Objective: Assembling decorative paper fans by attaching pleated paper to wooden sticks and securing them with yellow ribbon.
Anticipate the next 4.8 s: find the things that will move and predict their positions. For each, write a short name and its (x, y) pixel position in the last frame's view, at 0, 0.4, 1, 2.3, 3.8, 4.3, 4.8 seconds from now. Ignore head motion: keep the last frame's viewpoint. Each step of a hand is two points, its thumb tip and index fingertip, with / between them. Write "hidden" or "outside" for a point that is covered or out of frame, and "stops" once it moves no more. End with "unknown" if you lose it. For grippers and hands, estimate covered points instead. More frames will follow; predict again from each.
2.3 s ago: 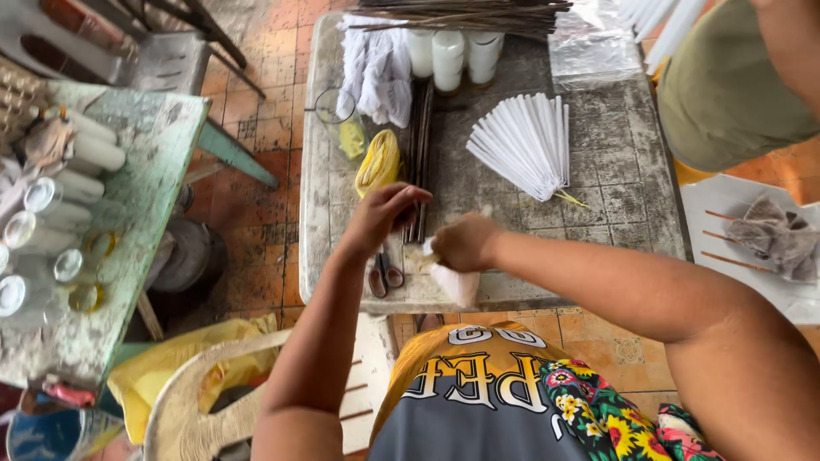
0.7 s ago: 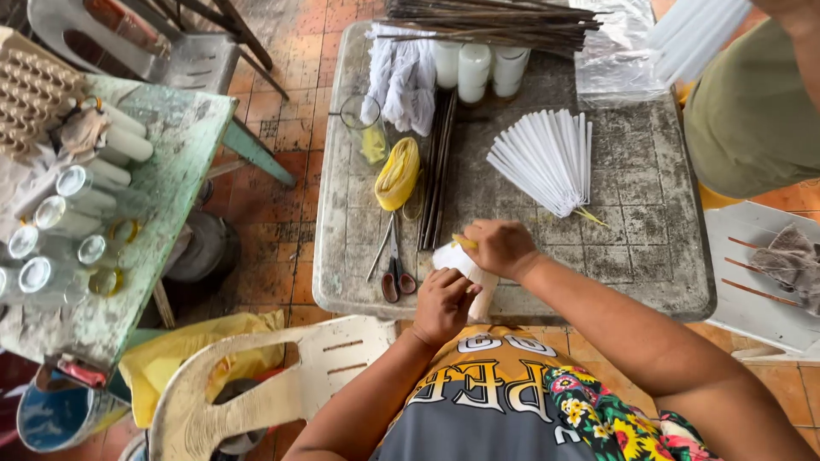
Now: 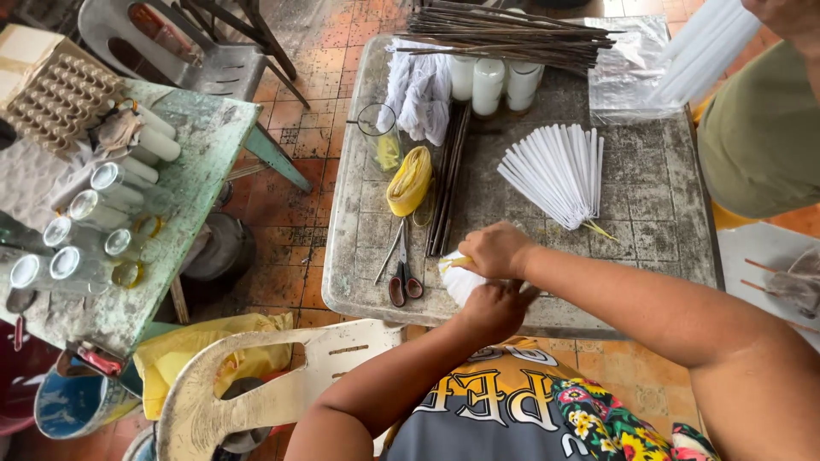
bagged white bundle tied with yellow ribbon: (461, 282) (471, 284) (461, 243) (490, 277) (487, 270) (486, 267) (487, 274)
left hand: (526, 302)/(532, 291) (486, 197)/(495, 196) (500, 247)/(499, 255) (498, 228)/(497, 236) (498, 226)/(497, 203) (504, 223)/(501, 224) (497, 229)/(496, 232)
right hand: (461, 267)/(474, 257) (466, 265)/(477, 267) (450, 272)/(463, 269) (499, 217)/(500, 227) (502, 227)/(506, 216) (506, 227)/(526, 189) (503, 228)/(527, 191)

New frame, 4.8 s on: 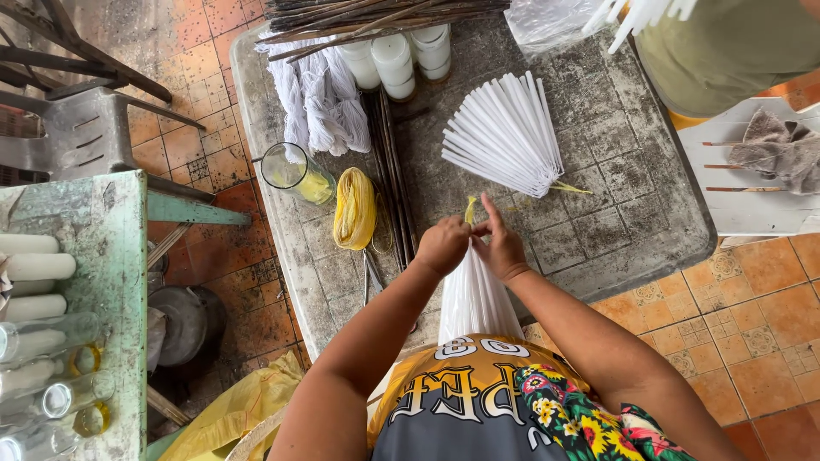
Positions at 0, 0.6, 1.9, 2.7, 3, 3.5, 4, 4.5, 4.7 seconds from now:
left hand: (465, 234)/(465, 238) (463, 235)/(465, 235) (470, 233)/(466, 224) (474, 232)/(474, 229) (472, 234)/(476, 236) (451, 229)/(450, 229) (473, 235)/(475, 231) (385, 255)/(385, 252) (386, 321)/(380, 320)
right hand: (473, 238)/(484, 193) (465, 242)/(467, 230) (475, 241)/(477, 227) (477, 238)/(485, 194) (481, 231)/(484, 192) (496, 232)/(499, 229) (479, 239)/(486, 224) (480, 242)/(473, 238) (483, 241)/(478, 238)

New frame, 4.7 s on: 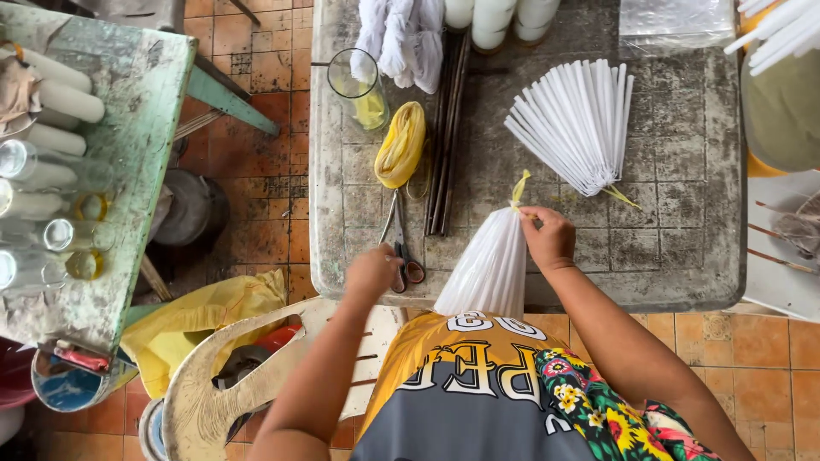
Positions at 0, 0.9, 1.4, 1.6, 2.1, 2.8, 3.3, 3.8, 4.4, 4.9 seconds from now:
bagged white bundle tied with yellow ribbon: (488, 265) (498, 261) (498, 271) (497, 271) (490, 264) (490, 264) (490, 264) (489, 262) (529, 268) (545, 246)
dark-handled scissors: (404, 259) (469, 263) (495, 238) (494, 236) (398, 262) (389, 269) stops
left hand: (402, 261)/(394, 258) (471, 289)/(472, 285) (502, 253)/(504, 254) (495, 254)/(502, 254) (383, 287)/(386, 264) (490, 241)/(489, 233) (343, 70)/(341, 63) (477, 287)/(458, 275) (518, 294)/(515, 243) (537, 262)/(520, 252)
right hand: (523, 216)/(520, 211) (529, 214)/(528, 215) (526, 217)/(524, 219) (526, 216)/(524, 218) (541, 236)/(538, 237) (489, 240)/(484, 238) (535, 248)/(537, 243) (499, 276)/(515, 267) (529, 293)/(548, 238) (574, 224)/(566, 231)

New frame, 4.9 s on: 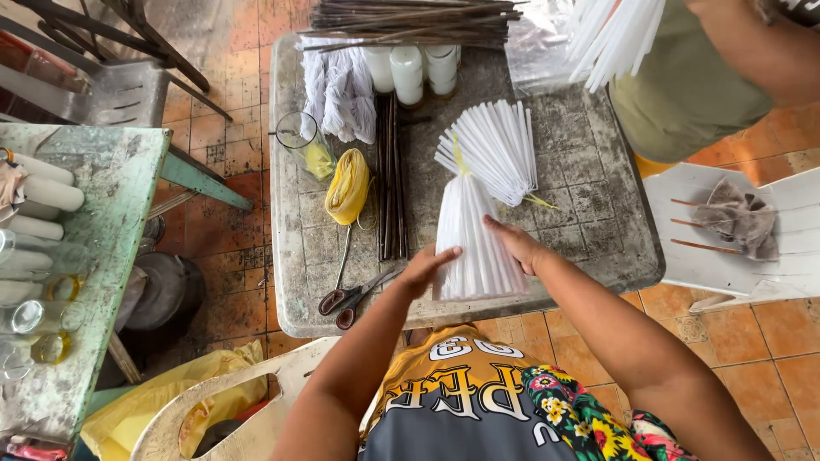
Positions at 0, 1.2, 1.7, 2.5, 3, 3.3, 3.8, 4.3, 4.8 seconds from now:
bagged white bundle tied with yellow ribbon: (474, 241) (591, 252) (575, 234) (573, 247) stops
long metal needle: (343, 256) (343, 256) (343, 256) (343, 256) (343, 256) (343, 256) (345, 244) (370, 221) (376, 222)
short strip of yellow ribbon: hidden hidden (290, 137) (414, 250) (412, 278) hidden hidden hidden (361, 212)
left hand: (463, 249)/(455, 250) (295, 205)/(300, 209) (297, 142)/(290, 145) (408, 252)/(408, 251) (421, 279)/(427, 281) (415, 311)/(411, 276) (339, 248)/(333, 253) (352, 231)/(348, 229) (358, 216)/(359, 214)
right hand: (489, 214)/(489, 226) (597, 243)/(606, 273) (531, 251)/(567, 224) (422, 249)/(419, 242) (418, 303)/(422, 306) (405, 299)/(409, 302) (395, 264)/(396, 255) (372, 227)/(372, 216) (366, 212)/(372, 221)

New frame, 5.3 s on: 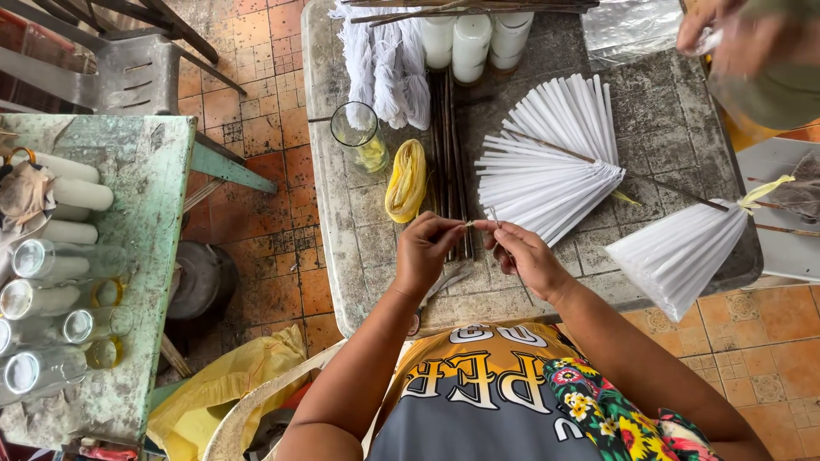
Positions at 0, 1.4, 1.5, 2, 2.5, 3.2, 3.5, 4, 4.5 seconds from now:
dark-handled scissors: (436, 289) (436, 289) (436, 289) (436, 289) (436, 289) (436, 289) (436, 289) (436, 289) (397, 307)
long metal needle: (495, 220) (523, 235) (525, 234) (507, 241) (497, 229) (483, 231) (481, 234) (470, 255) (467, 262)
short strip of yellow ribbon: (470, 224) (483, 249) (480, 247) (492, 246) (483, 235) (477, 227) (476, 230) (453, 251) (445, 276)
left hand: (463, 228)/(463, 224) (470, 254)/(467, 250) (465, 251)/(461, 247) (490, 270)/(492, 240) (476, 234)/(475, 232) (475, 223)/(471, 226) (476, 225)/(472, 225) (441, 211)/(438, 204) (405, 324)/(390, 314)
right hand: (499, 233)/(478, 225) (496, 251)/(497, 244) (503, 251)/(501, 244) (485, 258)/(490, 254) (501, 244)/(481, 240) (483, 242)/(472, 234) (481, 241)/(471, 232) (477, 264)/(471, 261) (475, 271)/(469, 261)

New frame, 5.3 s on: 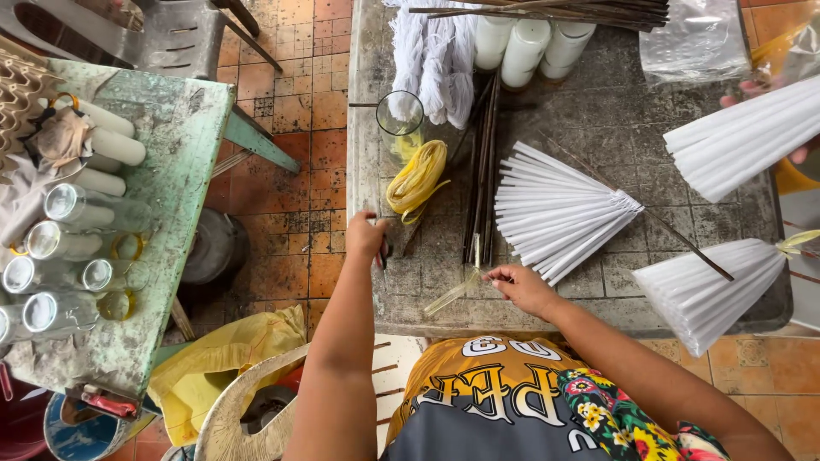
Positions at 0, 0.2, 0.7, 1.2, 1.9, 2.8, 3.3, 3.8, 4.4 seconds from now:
dark-handled scissors: (392, 241) (421, 228) (404, 227) stops
coil of yellow ribbon: (416, 178) (445, 172) stops
long metal needle: (487, 274) (492, 272) (492, 266) (441, 264) (497, 297) stops
short strip of yellow ribbon: (464, 284) (469, 277) (483, 243) (429, 246) (458, 241) (510, 310) (579, 401) (579, 401) (451, 284)
fan-shaped white bundle on a wooden stick: (561, 210) (561, 210) (561, 210) (561, 210) (610, 207) hidden hidden outside (661, 367)
left hand: (390, 224)/(381, 218) (435, 220)/(428, 211) (481, 268)/(477, 253) (428, 262)/(417, 249) (435, 258)/(436, 250) (531, 270)/(528, 261) (524, 288)/(520, 279) (604, 297)/(606, 288) (459, 261)/(447, 276)
right hand: (496, 285)/(487, 278) (498, 283)/(489, 277) (491, 273)/(486, 261) (445, 264)/(445, 242) (661, 225)/(665, 213) (699, 302)/(693, 288) (684, 302)/(679, 286) (611, 293)/(615, 285) (688, 310)/(689, 299)

